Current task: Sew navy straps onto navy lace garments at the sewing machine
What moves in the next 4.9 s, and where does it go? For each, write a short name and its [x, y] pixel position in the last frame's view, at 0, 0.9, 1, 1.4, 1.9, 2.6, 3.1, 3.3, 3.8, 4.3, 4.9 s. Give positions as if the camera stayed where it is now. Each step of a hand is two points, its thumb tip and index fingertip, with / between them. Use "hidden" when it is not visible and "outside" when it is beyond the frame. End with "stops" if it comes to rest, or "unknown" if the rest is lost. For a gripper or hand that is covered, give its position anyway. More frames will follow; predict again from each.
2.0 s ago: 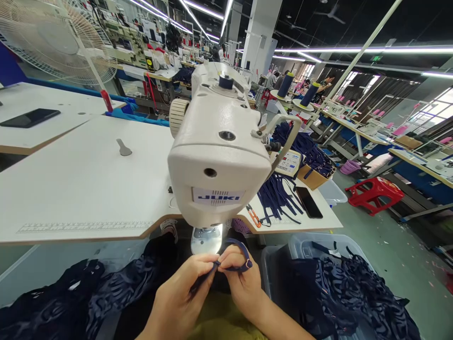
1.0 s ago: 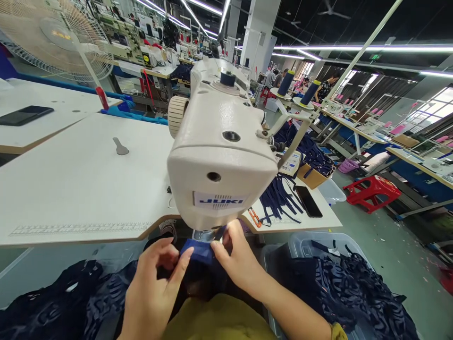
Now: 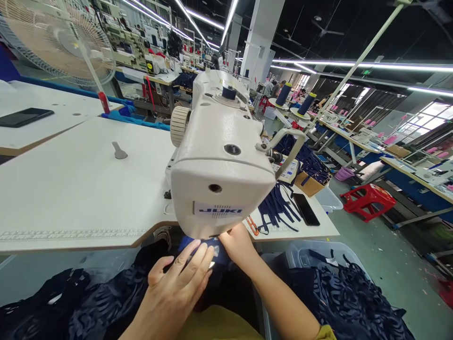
navy lace garment: [207, 257] [207, 254] [207, 254] [207, 253] [211, 254] [229, 284] [224, 293] [225, 288] [217, 289] [199, 286] [213, 268]
left hand: [205, 269]/[214, 251] [208, 265]/[216, 246] [208, 264]/[215, 246] [207, 266]/[211, 247] [208, 269]/[216, 252] [162, 290]/[173, 278] [210, 288]/[208, 293] [215, 289]/[216, 279] [211, 295]/[213, 266] [186, 278]/[200, 258] [194, 268]/[212, 249]
right hand: [218, 228]/[215, 230] [213, 222]/[207, 223] [214, 222]/[208, 224] [222, 224]/[220, 223] [213, 251]/[209, 246] [249, 265]/[252, 271] [221, 262]/[225, 273] [222, 251]/[222, 263] [215, 272]/[218, 274] [207, 254]/[205, 251] [221, 230]/[220, 228]

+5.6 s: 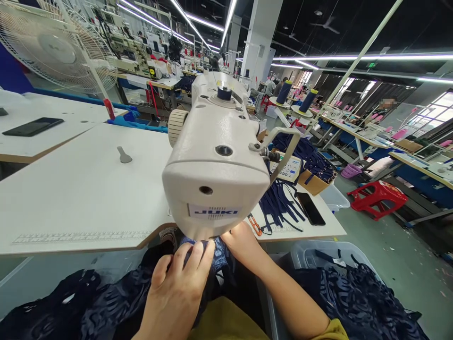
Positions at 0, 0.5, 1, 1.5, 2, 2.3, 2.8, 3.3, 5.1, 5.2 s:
navy lace garment: [218, 264] [219, 263] [217, 263] [218, 262] [218, 269] [221, 270] [221, 270] [219, 269] hidden [213, 276]
left hand: [196, 268]/[212, 243] [195, 268]/[211, 243] [193, 264]/[208, 245] [215, 269]/[213, 245] [205, 277]/[218, 253] [207, 273]/[214, 249] [208, 269]/[214, 248] [206, 272]/[212, 248] unknown
right hand: [223, 223]/[216, 228] [221, 226]/[215, 226] [219, 225]/[214, 226] [223, 226]/[221, 226] [223, 232]/[224, 231] [223, 230]/[221, 230] [222, 227]/[218, 227] [222, 228]/[221, 230] [279, 202]/[277, 204] [277, 201]/[274, 205]

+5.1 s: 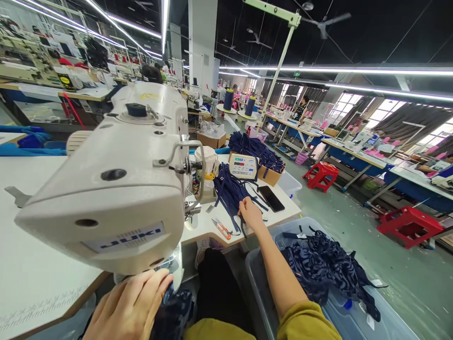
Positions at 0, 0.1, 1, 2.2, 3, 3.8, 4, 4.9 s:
navy lace garment: hidden [175, 308] [167, 315] [164, 315] [167, 318] [172, 311] stops
navy strap: [243, 223] [239, 227] [193, 241] [198, 235] [205, 227] [208, 225] [208, 225] hidden
right hand: [240, 203]/[239, 205] [237, 203]/[236, 208] [184, 243]/[191, 235] [179, 261]/[177, 249] [170, 249]/[169, 248] [170, 244]/[166, 242] [171, 244]/[166, 242] [172, 245]/[166, 250]

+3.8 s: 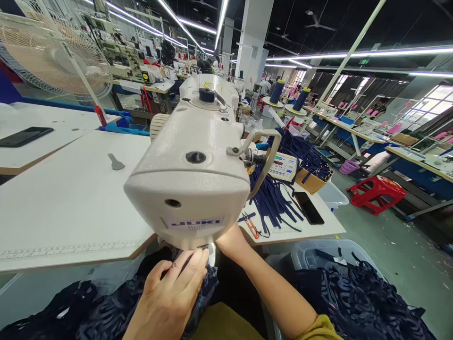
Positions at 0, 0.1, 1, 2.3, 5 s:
navy lace garment: [205, 288] [205, 287] [206, 288] [206, 290] [206, 312]
left hand: [196, 269]/[210, 252] [197, 270]/[211, 251] [200, 272]/[212, 254] [204, 275]/[207, 255] unknown
right hand: [208, 226]/[204, 222] [209, 226]/[205, 223] [209, 227]/[205, 230] [209, 229]/[206, 229] [205, 274]/[213, 278]

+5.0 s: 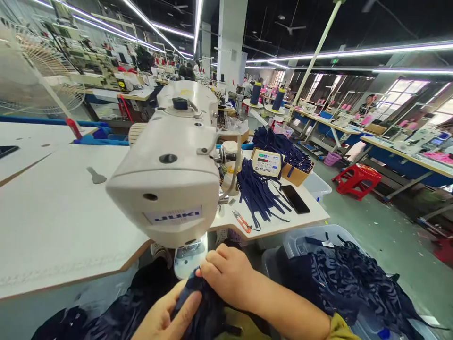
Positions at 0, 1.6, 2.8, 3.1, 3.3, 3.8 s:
navy lace garment: [200, 304] [204, 270] [209, 258] [192, 254] [190, 262] [190, 261]
right hand: [197, 270]/[206, 273] [206, 242]/[206, 240] [221, 251]/[219, 238] [207, 251]/[204, 232] [213, 252]/[204, 240] [207, 247]/[197, 246]

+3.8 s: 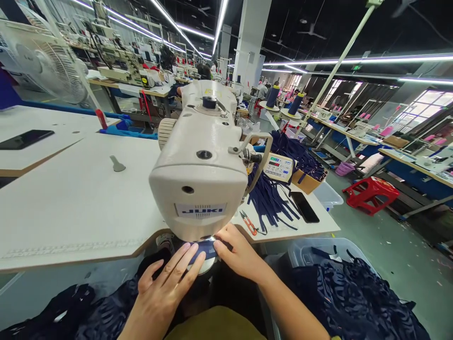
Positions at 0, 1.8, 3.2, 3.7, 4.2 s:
navy lace garment: [200, 255] [196, 250] [255, 268] [202, 279] hidden
right hand: [216, 244]/[207, 242] [213, 239]/[203, 241] [327, 220]/[321, 218] [310, 223]/[306, 225] [243, 251]/[241, 249]

